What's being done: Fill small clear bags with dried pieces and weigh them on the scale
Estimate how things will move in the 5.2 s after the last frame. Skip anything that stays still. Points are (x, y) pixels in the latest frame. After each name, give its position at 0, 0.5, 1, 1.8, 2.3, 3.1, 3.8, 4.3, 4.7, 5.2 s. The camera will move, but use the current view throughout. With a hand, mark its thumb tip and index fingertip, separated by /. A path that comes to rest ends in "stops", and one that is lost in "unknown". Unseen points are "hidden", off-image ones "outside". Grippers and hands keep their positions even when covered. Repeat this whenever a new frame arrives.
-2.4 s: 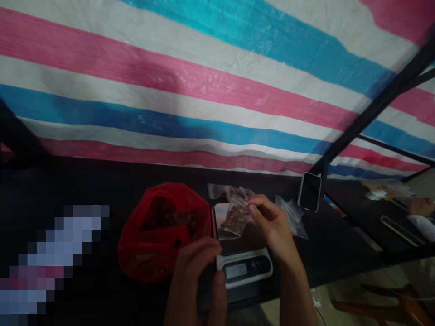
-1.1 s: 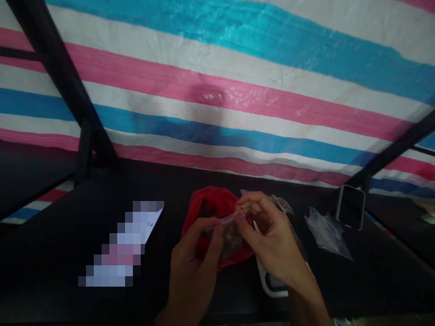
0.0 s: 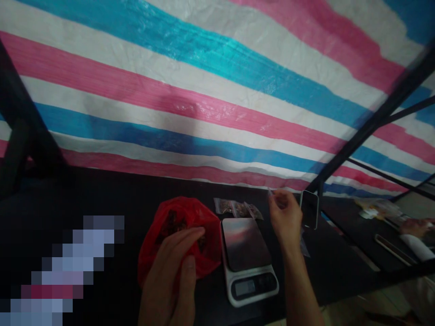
small clear zip bag: hidden (285, 231) (221, 269) (199, 268) (191, 272) (167, 263) (146, 254) (149, 249) (155, 247) (160, 236)
red plastic bag of dried pieces: (180, 234) (180, 234) (180, 234) (180, 234) (180, 234) (162, 235) (169, 246) stops
small clear scoop cup: hidden (197, 234) (197, 234) hidden hidden hidden hidden hidden (195, 230) (189, 221)
left hand: (188, 256)/(201, 233) (184, 256)/(199, 248) (237, 284)/(224, 243) (200, 266)/(201, 246) (190, 273)/(187, 253) unknown
right hand: (267, 193)/(270, 193) (295, 226)/(290, 221) (224, 271)/(222, 275) (199, 229)/(196, 223) (185, 237)/(178, 225) (144, 310)/(132, 273) (198, 237)/(185, 223) (195, 240)/(179, 227) (192, 236)/(179, 222) (188, 231)/(188, 214)

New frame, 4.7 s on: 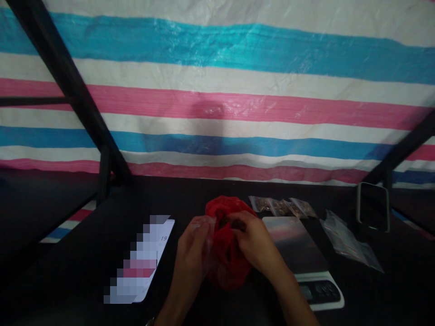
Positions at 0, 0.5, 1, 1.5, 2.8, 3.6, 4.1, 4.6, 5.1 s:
small clear zip bag: (206, 241) (209, 231) (225, 234) (210, 232) (188, 251) (193, 243) (215, 243) (203, 241) (204, 244)
red plastic bag of dried pieces: (228, 242) (228, 242) (228, 242) (228, 242) (229, 250) (229, 250) (231, 253) (231, 253) (232, 246)
small clear scoop cup: (237, 226) (235, 218) (234, 225) (246, 209) (242, 245) (230, 233) (223, 237) (234, 220) (243, 230)
left hand: (207, 218)/(210, 222) (214, 222)/(212, 211) (231, 236)/(229, 217) (216, 224)/(215, 213) (207, 258)/(195, 231) (214, 236)/(202, 223) (223, 239)/(218, 225) (214, 231)/(208, 225) (212, 243)/(213, 232)
right hand: (235, 232)/(221, 219) (235, 227)/(231, 211) (240, 235)/(219, 219) (245, 217)/(238, 205) (257, 256)/(231, 245) (237, 244)/(229, 228) (232, 241)/(207, 230) (241, 230)/(223, 220) (251, 238)/(234, 227)

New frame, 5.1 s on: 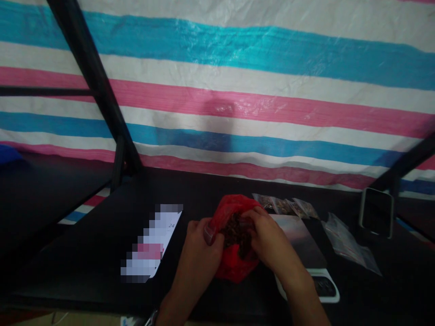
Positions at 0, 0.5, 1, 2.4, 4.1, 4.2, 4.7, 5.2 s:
small clear zip bag: (209, 234) (200, 228) (195, 227) (209, 229) (180, 224) (196, 225) (251, 204) (290, 238)
small clear scoop cup: (246, 224) (238, 226) (237, 227) (230, 216) hidden hidden hidden hidden
left hand: (217, 234)/(217, 224) (217, 222)/(213, 218) (215, 218)/(210, 215) (224, 219)/(221, 214) (193, 222)/(177, 203) (201, 231)/(190, 203) (204, 226)/(186, 195) (205, 221)/(198, 202)
right hand: (253, 232)/(238, 221) (238, 234)/(225, 222) (231, 237)/(223, 223) (236, 230)/(224, 211) (243, 230)/(227, 213) (235, 219)/(224, 210) (270, 198)/(266, 200) (302, 221)/(299, 221)

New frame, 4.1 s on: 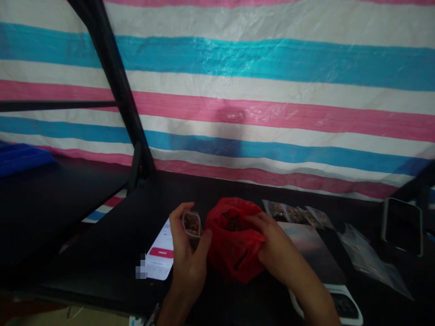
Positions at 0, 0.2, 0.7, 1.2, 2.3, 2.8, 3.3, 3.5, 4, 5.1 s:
small clear zip bag: (192, 227) (207, 229) (264, 211) (304, 248) (302, 250) (302, 250) (302, 250) (302, 249) (287, 260) (210, 234)
red plastic bag of dried pieces: (235, 239) (235, 239) (235, 239) (235, 239) (233, 229) (239, 232) stops
small clear scoop cup: hidden hidden hidden hidden (238, 222) (238, 222) (238, 222) (238, 222) (238, 222) (249, 225)
left hand: (206, 226)/(190, 207) (213, 236)/(203, 207) (217, 230)/(200, 199) (216, 226)/(211, 206) (208, 244)/(217, 206) (223, 245)/(231, 224) unknown
right hand: (254, 237)/(238, 218) (247, 225)/(236, 216) (285, 205)/(279, 207) (317, 230)/(313, 231) (270, 225)/(257, 224) (337, 226)/(322, 217) (322, 234)/(312, 229) (314, 233)/(307, 230) (289, 249)/(282, 253) (255, 228)/(245, 224)

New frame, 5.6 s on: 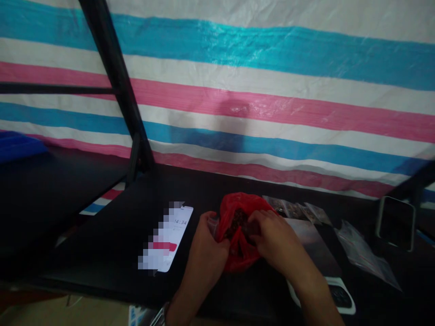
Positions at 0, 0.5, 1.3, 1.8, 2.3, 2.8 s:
small clear zip bag: (213, 227) (216, 223) (220, 222) (221, 224) (215, 220) (203, 216)
small clear scoop cup: (252, 229) (241, 221) (237, 216) (235, 215) (243, 218) hidden
left hand: (222, 238)/(215, 214) (227, 232)/(227, 214) (230, 219)/(226, 210) (232, 220)/(227, 210) (225, 222)/(220, 208) (217, 216)/(210, 204)
right hand: (258, 235)/(248, 227) (246, 227)/(239, 219) (242, 224)/(232, 212) (244, 217)/(227, 211) (247, 223)/(240, 216) (242, 228)/(225, 218)

